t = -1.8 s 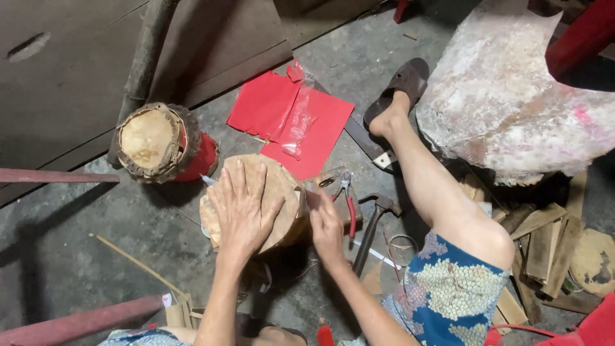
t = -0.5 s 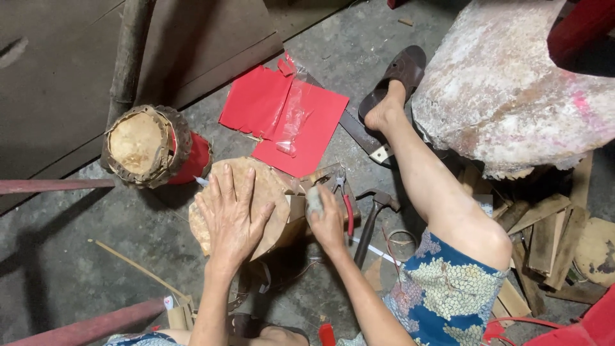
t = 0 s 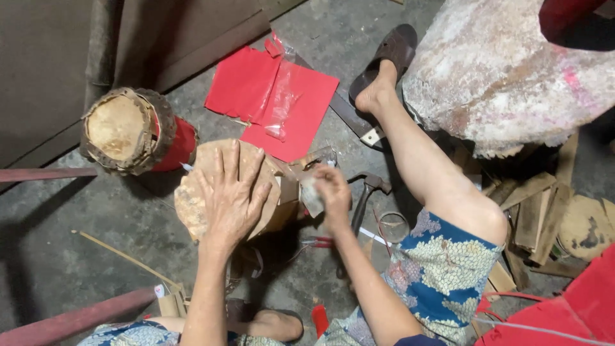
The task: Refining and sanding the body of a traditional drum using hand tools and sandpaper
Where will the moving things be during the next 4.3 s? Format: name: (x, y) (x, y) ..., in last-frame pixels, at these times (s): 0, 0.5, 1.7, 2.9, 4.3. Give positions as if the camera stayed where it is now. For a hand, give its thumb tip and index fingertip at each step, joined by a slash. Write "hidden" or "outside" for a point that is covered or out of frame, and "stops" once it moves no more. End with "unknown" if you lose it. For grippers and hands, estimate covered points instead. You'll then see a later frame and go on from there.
small red snips with narrow handles: (318, 242) (311, 251) (311, 199) (319, 183) (308, 164)
left hand: (269, 184)/(262, 154) (268, 189)/(260, 157) (287, 187)/(290, 150) (287, 145)/(291, 145) (281, 141)/(282, 141)
right hand: (312, 180)/(314, 172) (331, 247)/(333, 235) (284, 189)/(292, 176) (319, 180)/(313, 183) (297, 165)/(293, 165)

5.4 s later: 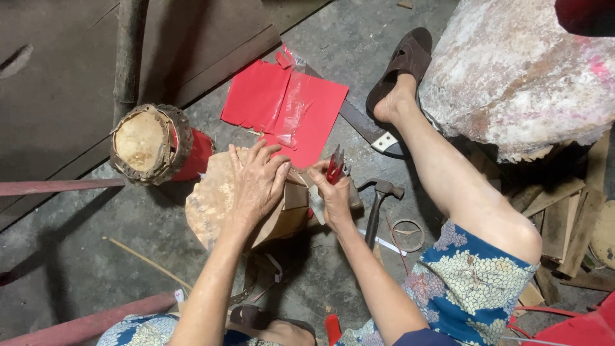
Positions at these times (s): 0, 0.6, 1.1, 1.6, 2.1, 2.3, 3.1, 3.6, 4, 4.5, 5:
maroon sandpaper with pale backing: (317, 203) (317, 203) (317, 203) (317, 203) (317, 203) (317, 203) (317, 203) (317, 203) (317, 203) (319, 203) (278, 216)
small red snips with narrow handles: (334, 167) (296, 221) (312, 210) (302, 218) (312, 183) (305, 193) (317, 211) (368, 184) (387, 198) (389, 216) (389, 216)
left hand: (288, 164)/(289, 163) (288, 160)/(284, 171) (287, 161)/(280, 175) (288, 158)/(285, 164) (220, 203)/(194, 180) (230, 203)/(207, 182) (225, 202)/(203, 185) (212, 204)/(192, 186) (160, 240)/(169, 227) (223, 201)/(184, 176) (209, 207)/(203, 179)
right hand: (309, 167)/(314, 165) (285, 210)/(285, 200) (313, 198)/(308, 218) (300, 232)/(291, 227) (297, 181)/(294, 167) (296, 189)/(286, 178) (295, 216)/(294, 201) (361, 182)/(358, 173) (379, 201)/(400, 193) (336, 200)/(339, 191) (305, 184)/(294, 160)

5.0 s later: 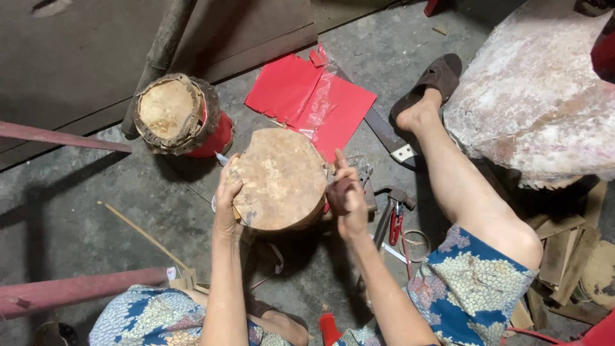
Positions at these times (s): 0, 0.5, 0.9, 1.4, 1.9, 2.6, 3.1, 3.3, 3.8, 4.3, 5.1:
wooden drum body with tan hide top: (278, 180) (275, 183) (274, 184) (271, 182) (268, 182) (263, 180) (258, 179) (261, 181) (263, 183) (274, 192) (282, 199)
maroon sandpaper with pale backing: (337, 190) (333, 173) (325, 198) (326, 191) (321, 207) (358, 217) (401, 222) (399, 221) (335, 211) (342, 206) (352, 256)
red cutting pliers with spread handles: (366, 177) (366, 177) (366, 177) (366, 177) (366, 177) (353, 191) (396, 202) (411, 234) stops
left hand: (239, 181)/(234, 155) (241, 196)/(227, 170) (240, 195)/(228, 173) (236, 196)/(222, 171) (237, 194)/(224, 170) (231, 191)/(220, 169) (226, 193)/(213, 170) (229, 194)/(214, 171) (206, 205)/(221, 179) (225, 218)/(236, 194) (317, 242)/(313, 231)
right hand: (340, 173)/(333, 149) (328, 172)/(333, 158) (325, 193)/(330, 195) (321, 203)/(323, 186) (326, 206)/(323, 192) (363, 206)/(379, 200) (420, 209)/(418, 204) (417, 206)/(426, 191) (329, 198)/(329, 192) (348, 181)/(341, 182) (330, 241)/(319, 223)

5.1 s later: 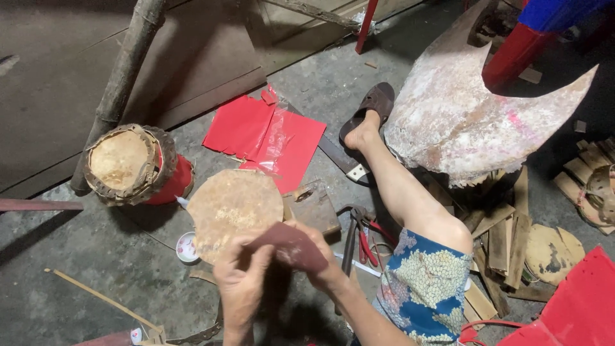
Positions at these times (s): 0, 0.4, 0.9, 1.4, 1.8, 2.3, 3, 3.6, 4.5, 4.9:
maroon sandpaper with pale backing: (291, 246) (292, 233) (291, 209) (288, 215) (292, 220) (294, 218) (290, 222) (290, 219) (294, 228) (291, 221)
left hand: (273, 250)/(268, 241) (281, 236)/(274, 223) (257, 213)/(231, 187) (256, 214)/(230, 188) stops
right hand: (285, 248)/(274, 234) (300, 244)/(290, 226) (295, 224)/(289, 225) (297, 233)/(287, 217) (302, 241)/(290, 217) (301, 237)/(301, 244) (298, 239)/(287, 212) (295, 235)/(289, 215) (300, 245)/(294, 224) (295, 242)/(293, 218)

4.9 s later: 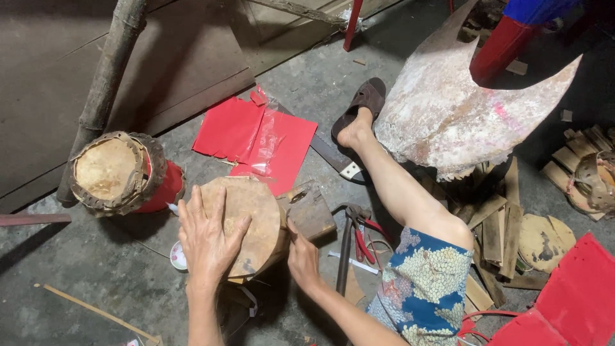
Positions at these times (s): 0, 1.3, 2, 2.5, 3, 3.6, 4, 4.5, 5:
maroon sandpaper with pale backing: (288, 222) (289, 232) (289, 230) (290, 236) (307, 219) (289, 215) (283, 210) (281, 201) (286, 206)
right hand: (293, 242)/(290, 219) (288, 251)/(282, 231) (290, 250)/(281, 235) (294, 254)/(284, 240) (308, 221)/(309, 218) (297, 231)/(286, 216) (295, 224)/(279, 203) (292, 218)/(274, 195) (299, 226)/(283, 205)

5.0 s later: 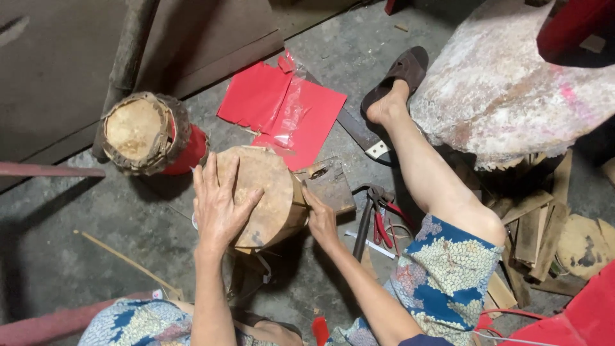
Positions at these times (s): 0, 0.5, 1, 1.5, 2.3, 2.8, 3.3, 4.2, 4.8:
maroon sandpaper with pale backing: (304, 187) (299, 191) (303, 192) (311, 213) (321, 238) (331, 218) (342, 222) (327, 227) (324, 240)
left hand: (263, 191)/(238, 161) (265, 192)/(240, 161) (263, 190)/(238, 160) (261, 190)/(235, 158) (256, 188)/(233, 158) (253, 186)/(230, 156) (334, 243)/(297, 181) (312, 243)/(305, 231) (324, 252)/(312, 228)
right hand: (315, 209)/(301, 186) (304, 202)/(293, 181) (308, 215)/(299, 188) (321, 205)/(314, 198) (332, 243)/(330, 237) (338, 204)/(343, 203) (352, 206)/(352, 205) (337, 240)/(346, 213) (340, 237)/(349, 236)

